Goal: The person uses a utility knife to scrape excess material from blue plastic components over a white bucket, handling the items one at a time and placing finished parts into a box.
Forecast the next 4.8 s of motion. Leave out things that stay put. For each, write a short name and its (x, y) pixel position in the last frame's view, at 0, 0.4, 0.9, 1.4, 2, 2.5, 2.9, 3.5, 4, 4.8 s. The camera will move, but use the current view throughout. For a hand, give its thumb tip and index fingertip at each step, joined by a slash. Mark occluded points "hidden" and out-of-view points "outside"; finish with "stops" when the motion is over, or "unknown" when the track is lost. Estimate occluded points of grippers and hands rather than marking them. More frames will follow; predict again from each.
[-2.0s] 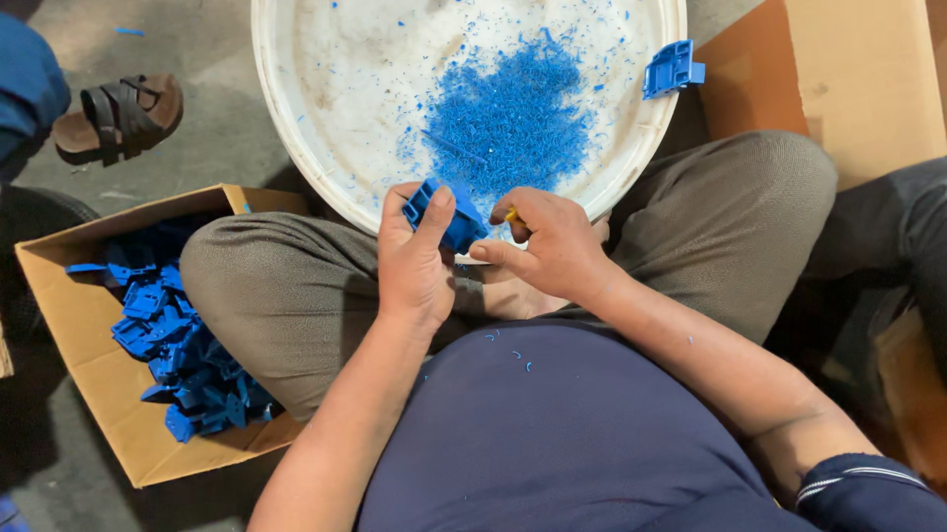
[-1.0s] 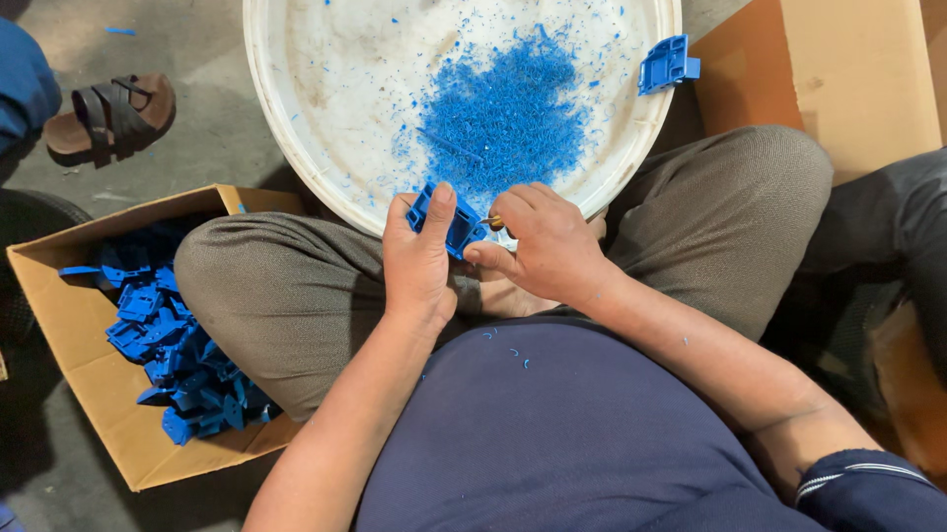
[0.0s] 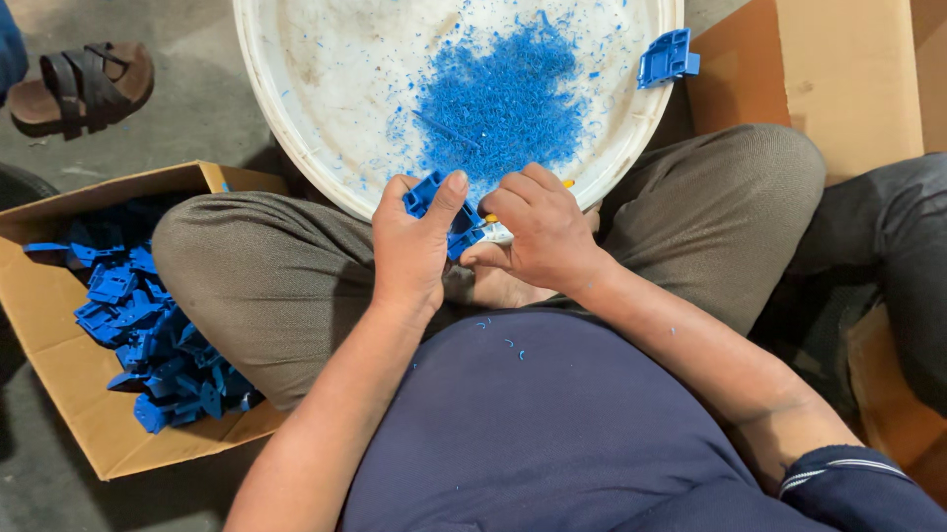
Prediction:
blue plastic component: (448, 214) (455, 218) (456, 219) (456, 222) (448, 222) (465, 200) (448, 200) (387, 192) (410, 200) (412, 194)
yellow utility knife: (518, 207) (517, 210) (519, 219) (517, 226) (534, 207) (526, 188) (503, 220) (475, 204) (460, 228) (459, 206)
left hand: (456, 179)/(439, 193) (468, 181)/(453, 192) (469, 181)/(448, 196) (464, 182)/(452, 197) (446, 175)/(445, 190) (428, 194)/(438, 180) (415, 192)/(438, 181) (361, 156)/(353, 170) (387, 164)/(377, 175) (384, 164)/(374, 177)
right hand: (460, 266)/(492, 215) (458, 266)/(497, 219) (458, 269)/(504, 233) (487, 240)/(478, 223) (507, 196)/(507, 192) (489, 197)/(499, 190) (467, 194)/(479, 194) (493, 236)/(468, 219) (476, 244)/(461, 252) (476, 229)/(455, 189)

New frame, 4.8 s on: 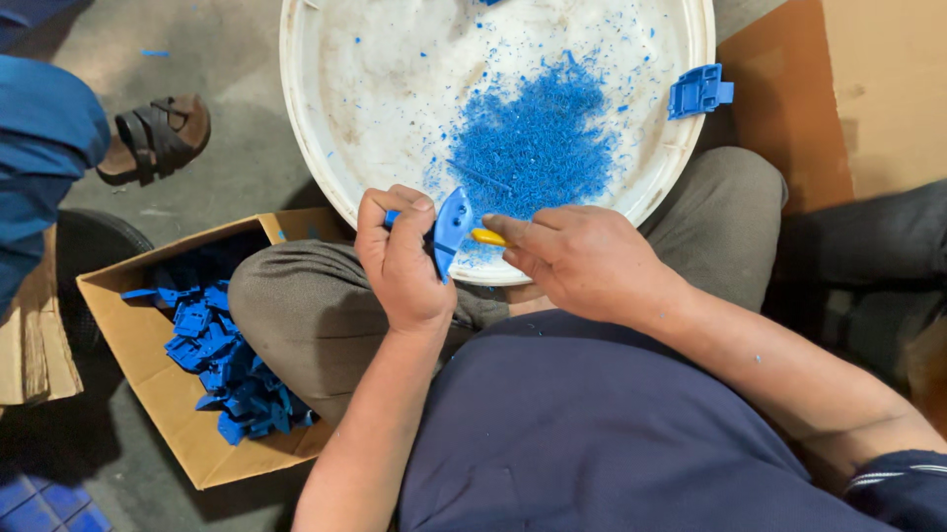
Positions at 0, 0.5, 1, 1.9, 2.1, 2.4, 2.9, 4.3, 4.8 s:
blue plastic component: (448, 232) (455, 232) (449, 228) (455, 219) (456, 225) (463, 235) (455, 232) (454, 233) (520, 192)
yellow utility knife: (493, 238) (498, 245) (512, 235) (506, 233) (503, 241) (503, 254) (518, 242) (525, 241) (563, 147)
left hand: (421, 207)/(413, 220) (427, 204)/(423, 215) (424, 201)/(422, 211) (432, 194)/(428, 202) (432, 202)/(432, 206) (437, 210)/(436, 218) (432, 212)/(429, 221) (431, 213)/(430, 221) (545, 215)/(510, 172)
right hand: (511, 259)/(488, 223) (519, 261)/(499, 228) (524, 252)/(516, 227) (525, 253)/(514, 228) (522, 257)/(511, 232) (523, 270)/(515, 256) (531, 264)/(515, 238) (539, 262)/(543, 250) (554, 185)/(549, 182)

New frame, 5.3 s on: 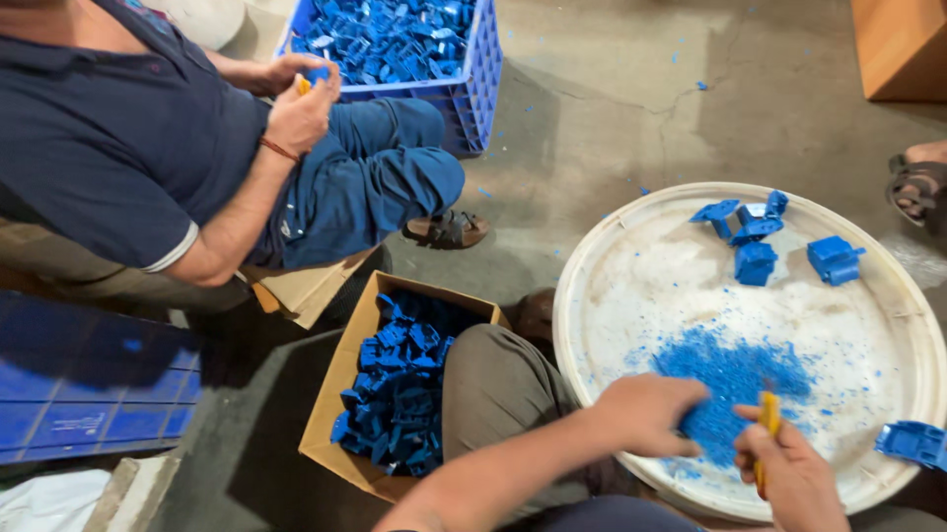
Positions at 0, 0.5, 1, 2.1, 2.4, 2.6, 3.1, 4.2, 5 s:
blue plastic component: (690, 421) (586, 372) (626, 403) (659, 437) (660, 435) (660, 434) (657, 436) (662, 430) (665, 435)
yellow utility knife: (767, 436) outside (809, 511) (676, 462) (675, 461) (677, 454) (677, 462) (681, 444) (681, 444)
left hand: (693, 455)/(699, 406) (598, 404)/(590, 367) (644, 443)/(630, 389) (671, 479)/(677, 430) (678, 476)/(681, 424) (684, 472)/(676, 420) (673, 478)/(679, 429) (699, 465)/(676, 417) (704, 465)/(673, 413)
right hand: (753, 435)/(739, 430) outside outside/(769, 527) (684, 481)/(692, 457) (684, 477)/(690, 453) (688, 467)/(691, 445) (686, 474)/(691, 457) (695, 458)/(692, 446) (692, 458)/(688, 447)

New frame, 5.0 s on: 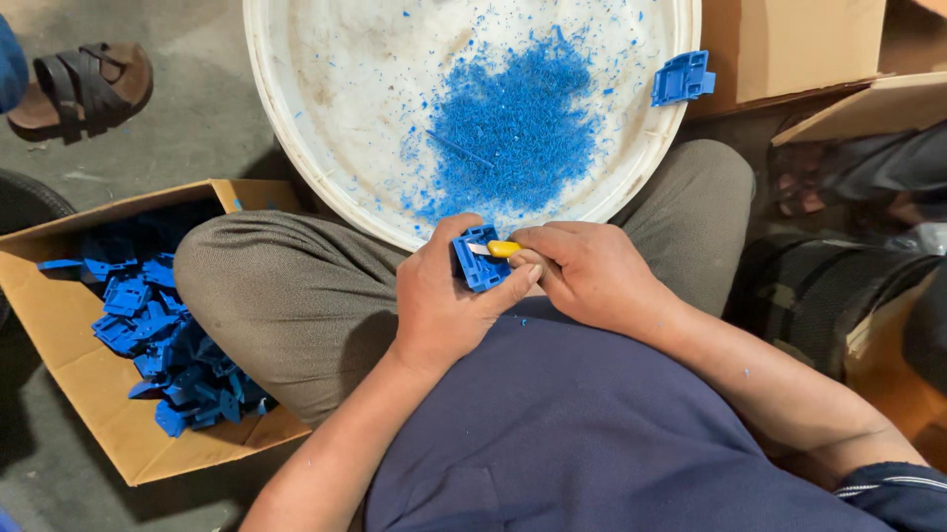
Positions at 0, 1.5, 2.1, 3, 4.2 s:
yellow utility knife: (505, 250) (516, 265) (516, 257) (517, 261) (510, 256)
left hand: (533, 269)/(480, 223) (514, 299)/(490, 240) (521, 287)/(490, 235) (508, 291)/(491, 239) (533, 289)/(489, 232)
right hand: (521, 260)/(514, 245) (525, 274)/(523, 256) (525, 264)/(524, 251) (529, 261)/(537, 264) (520, 253)/(518, 261)

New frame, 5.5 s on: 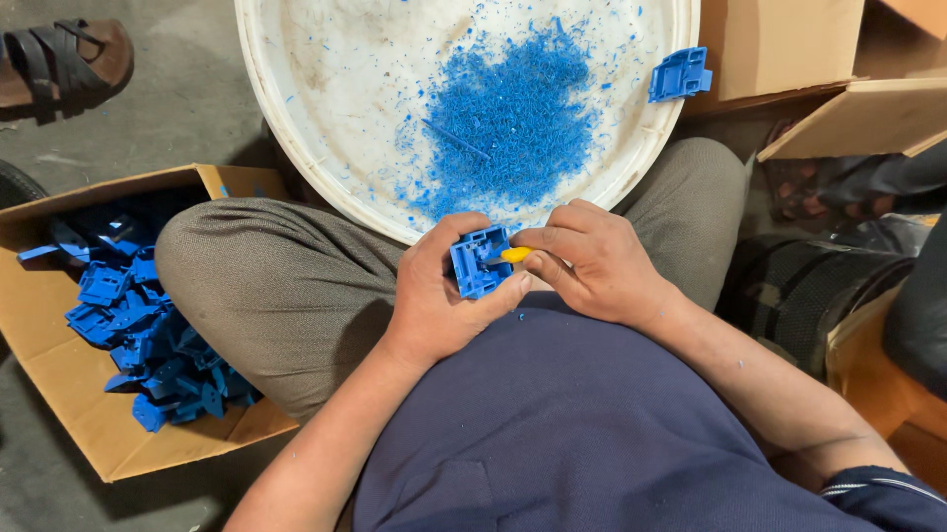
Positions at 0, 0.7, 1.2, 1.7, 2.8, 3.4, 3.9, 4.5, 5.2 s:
blue plastic component: (481, 262) (481, 259) (481, 261) (488, 272) (486, 272) (479, 269) (487, 277) (477, 260) (454, 234)
yellow utility knife: (516, 254) (515, 253) (513, 255) (517, 268) (517, 274) (519, 266) (512, 272) (550, 235) (465, 245)
left hand: (523, 280)/(491, 228) (523, 279)/(491, 227) (523, 281)/(491, 230) (516, 293)/(501, 242) (518, 297)/(502, 240) (514, 297)/(496, 239) (515, 302)/(502, 247) (514, 306)/(480, 236) unknown
right hand: (525, 263)/(518, 240) (526, 260)/(519, 240) (524, 258)/(518, 249) (527, 272)/(525, 265) (526, 286)/(522, 258) (531, 274)/(527, 258) (523, 277)/(530, 265) (556, 250)/(543, 251) (471, 272)/(455, 219)

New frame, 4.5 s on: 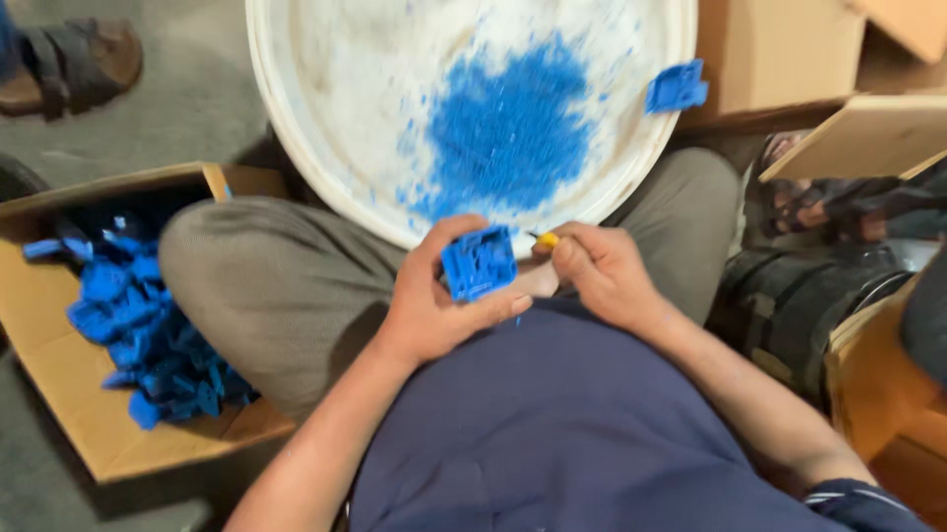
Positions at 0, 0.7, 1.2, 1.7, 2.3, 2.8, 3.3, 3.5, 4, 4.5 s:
blue plastic component: (478, 263) (456, 238) (513, 210) (527, 206) (472, 232) (470, 252) (480, 259) (480, 259) (480, 259) (479, 251)
yellow utility knife: (549, 241) (467, 249) (551, 183) (563, 173) (511, 210) (514, 220) (524, 229) (524, 232) (526, 235) (540, 214)
right hand: (554, 256)/(542, 256) (472, 275)/(457, 223) (512, 223)/(500, 190) (537, 195)/(528, 167) (518, 220)/(504, 219) (522, 224)/(502, 208) (490, 256)/(517, 234) (492, 255)/(521, 235) (493, 254)/(534, 243) (506, 248)/(517, 222)

